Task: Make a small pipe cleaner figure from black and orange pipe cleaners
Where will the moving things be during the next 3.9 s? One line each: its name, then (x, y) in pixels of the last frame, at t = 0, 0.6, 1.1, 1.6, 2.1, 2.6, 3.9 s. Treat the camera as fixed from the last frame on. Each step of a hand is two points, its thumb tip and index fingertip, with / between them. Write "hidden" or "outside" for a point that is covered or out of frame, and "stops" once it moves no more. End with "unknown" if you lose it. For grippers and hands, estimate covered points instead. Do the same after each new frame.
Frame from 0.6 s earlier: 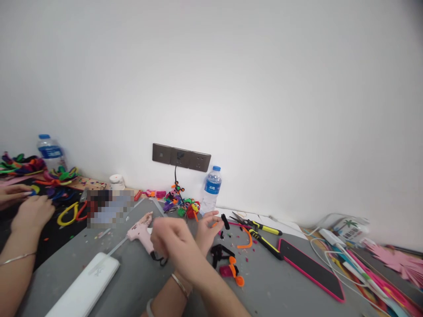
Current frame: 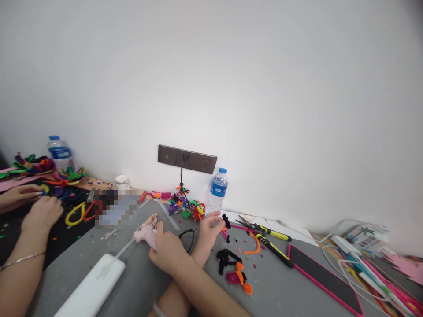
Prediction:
pink hot glue gun: (147, 232) (220, 196) (258, 238) (254, 235) stops
right hand: (154, 252)/(156, 229) (223, 215)/(214, 222) (258, 240)/(242, 237) (252, 241)/(242, 248) (249, 243)/(240, 251) (250, 243)/(239, 248) (249, 244)/(241, 253)

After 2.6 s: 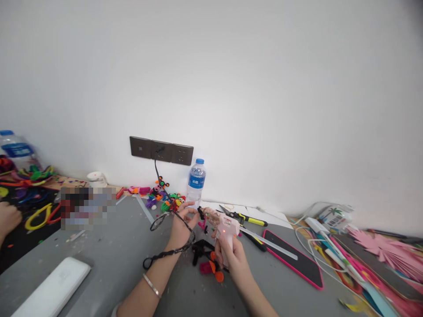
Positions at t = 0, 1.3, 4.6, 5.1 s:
pink hot glue gun: (225, 229) (224, 228) (115, 240) (115, 240)

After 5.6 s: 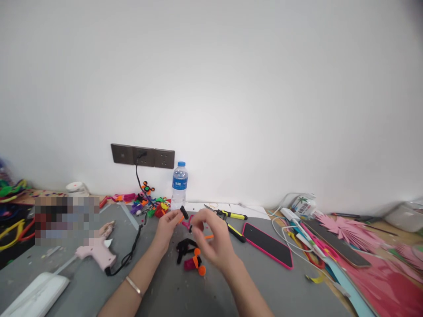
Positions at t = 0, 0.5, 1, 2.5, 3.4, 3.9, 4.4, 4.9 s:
orange pipe cleaner with black folded end: (184, 212) (185, 214) (185, 214) (190, 221) stops
short black pipe cleaner piece: (192, 243) (191, 242) (203, 220) (193, 221) stops
left hand: (184, 213)/(185, 212) (186, 215)/(184, 217) (184, 215)/(183, 218) (187, 222)/(188, 225) stops
right hand: (194, 231)/(191, 230) (197, 244)/(197, 245) (206, 223)/(207, 222) (194, 219)/(195, 223) (193, 220)/(196, 225) (193, 221)/(195, 225) (194, 221)/(194, 224) (195, 219)/(196, 220)

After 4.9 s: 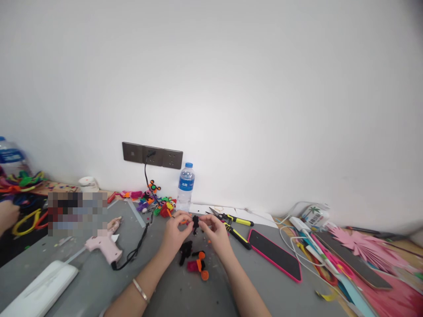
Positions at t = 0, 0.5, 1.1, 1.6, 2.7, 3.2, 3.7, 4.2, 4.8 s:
left hand: (191, 222)/(192, 225) (190, 221)/(191, 225) (191, 222)/(192, 225) (191, 222)/(191, 225) (190, 221)/(190, 225) (191, 221)/(190, 225) (188, 220)/(188, 224) stops
right hand: (201, 220)/(201, 221) (217, 219)/(220, 234) (223, 215)/(225, 232) (230, 214)/(231, 232) (252, 225)/(255, 222) (268, 258)/(265, 238) unknown

